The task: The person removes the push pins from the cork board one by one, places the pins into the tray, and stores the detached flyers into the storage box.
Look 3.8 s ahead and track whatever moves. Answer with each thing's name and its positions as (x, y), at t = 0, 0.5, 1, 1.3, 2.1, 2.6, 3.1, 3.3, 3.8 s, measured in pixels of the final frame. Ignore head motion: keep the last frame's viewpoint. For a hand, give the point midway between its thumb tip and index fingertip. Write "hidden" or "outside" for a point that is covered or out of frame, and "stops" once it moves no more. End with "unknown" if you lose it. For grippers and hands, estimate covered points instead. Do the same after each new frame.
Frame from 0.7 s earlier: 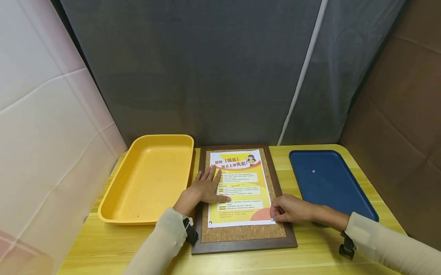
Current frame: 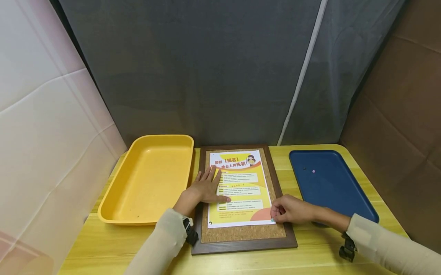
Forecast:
light green push pin: (272, 219) (272, 217) (273, 209) (275, 202) (287, 189) (293, 185) (304, 180) (306, 179) (310, 177)
right hand: (264, 218) (264, 216) (265, 208) (266, 201) (277, 190) (284, 185) (295, 180) (297, 179) (302, 177)

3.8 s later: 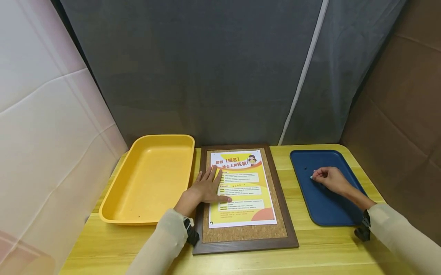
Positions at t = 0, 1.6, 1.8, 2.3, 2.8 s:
right hand: (303, 177) (300, 174) (295, 174) (281, 175) unknown

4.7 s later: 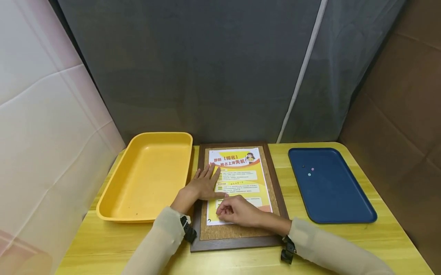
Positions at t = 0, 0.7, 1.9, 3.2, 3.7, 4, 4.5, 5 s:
black push pin: (209, 221) (209, 221) (209, 220) (209, 220) (209, 221) (210, 221) (213, 222) (222, 219)

